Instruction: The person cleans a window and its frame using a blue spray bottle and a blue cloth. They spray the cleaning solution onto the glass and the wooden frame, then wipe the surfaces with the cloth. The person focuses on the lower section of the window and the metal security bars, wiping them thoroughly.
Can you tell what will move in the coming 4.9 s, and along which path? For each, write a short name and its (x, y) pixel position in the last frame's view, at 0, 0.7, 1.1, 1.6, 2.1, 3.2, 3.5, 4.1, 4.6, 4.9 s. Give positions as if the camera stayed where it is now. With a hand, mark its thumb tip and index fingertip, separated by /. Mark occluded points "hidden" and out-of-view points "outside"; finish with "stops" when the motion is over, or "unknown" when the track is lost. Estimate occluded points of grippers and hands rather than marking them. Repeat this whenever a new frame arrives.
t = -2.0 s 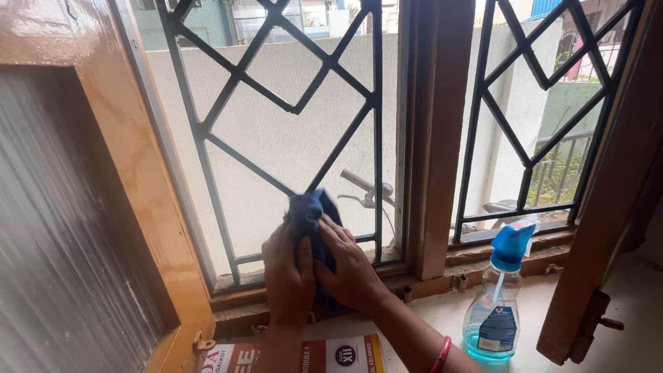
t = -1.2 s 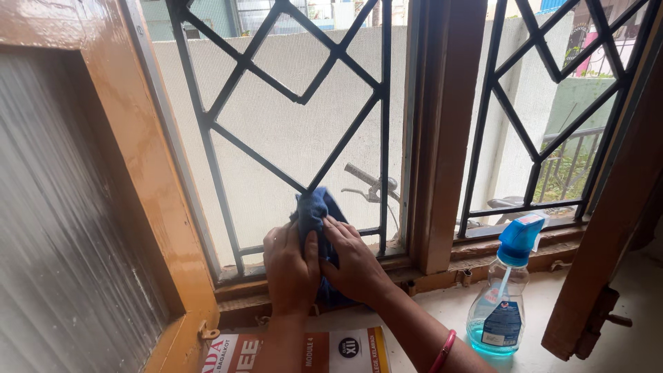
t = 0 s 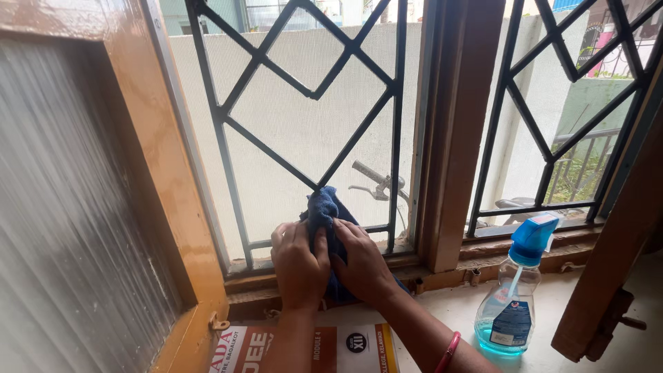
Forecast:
blue cloth: (326, 221) (329, 214) (331, 226) (341, 221) (343, 233) (344, 233) (363, 250) (346, 238) (346, 239) (363, 252)
left hand: (321, 228)/(313, 222) (321, 227)/(317, 218) (327, 228)/(321, 233) (329, 241)/(327, 235) (315, 236)/(309, 223) (318, 236)/(314, 227) stops
right hand: (330, 253)/(331, 216) (327, 252)/(329, 202) (341, 244)/(336, 219) (337, 246)/(328, 204) (344, 238)/(332, 232) (345, 246)/(338, 243) (379, 239)/(371, 233) (355, 246)/(344, 244) (353, 246)/(343, 246) (379, 239)/(373, 236)

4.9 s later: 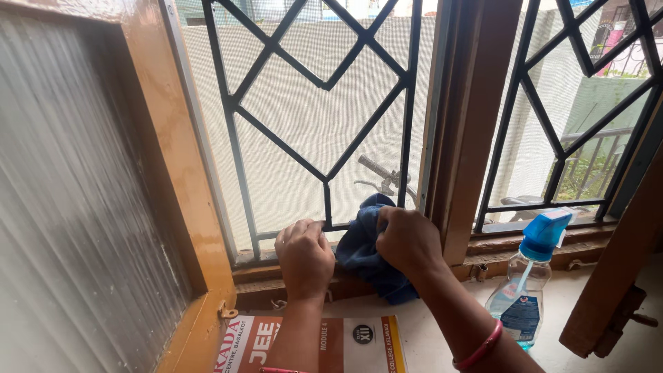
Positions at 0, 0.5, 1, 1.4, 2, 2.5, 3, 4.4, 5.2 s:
right hand: (385, 234)/(379, 231) (385, 236)/(376, 235) (376, 235)/(369, 235) (383, 234)/(376, 233) (382, 233)/(375, 233) (382, 235)/(374, 233) (374, 239)/(366, 241) (373, 238)/(366, 238) (378, 239)/(376, 238)

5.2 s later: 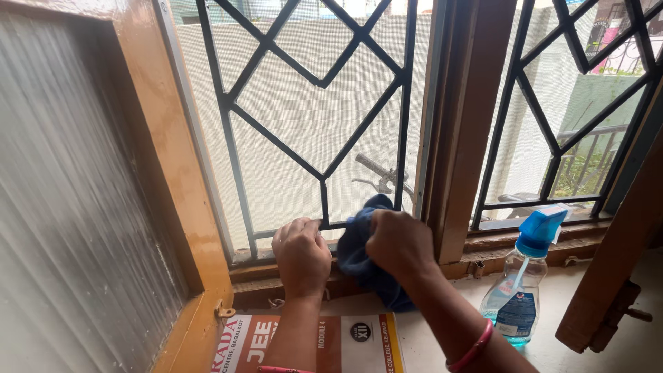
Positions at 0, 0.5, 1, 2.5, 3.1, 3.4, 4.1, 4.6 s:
blue cloth: (365, 250) (365, 249) (367, 251) (369, 252) (367, 252) (352, 256) (371, 255) (368, 256)
right hand: (375, 236)/(372, 235) (377, 234)/(373, 236) (378, 235)/(373, 234) (381, 235)/(375, 234) (379, 237)/(373, 236) (364, 242)/(357, 242) (384, 237)/(379, 236) (381, 238)/(376, 234)

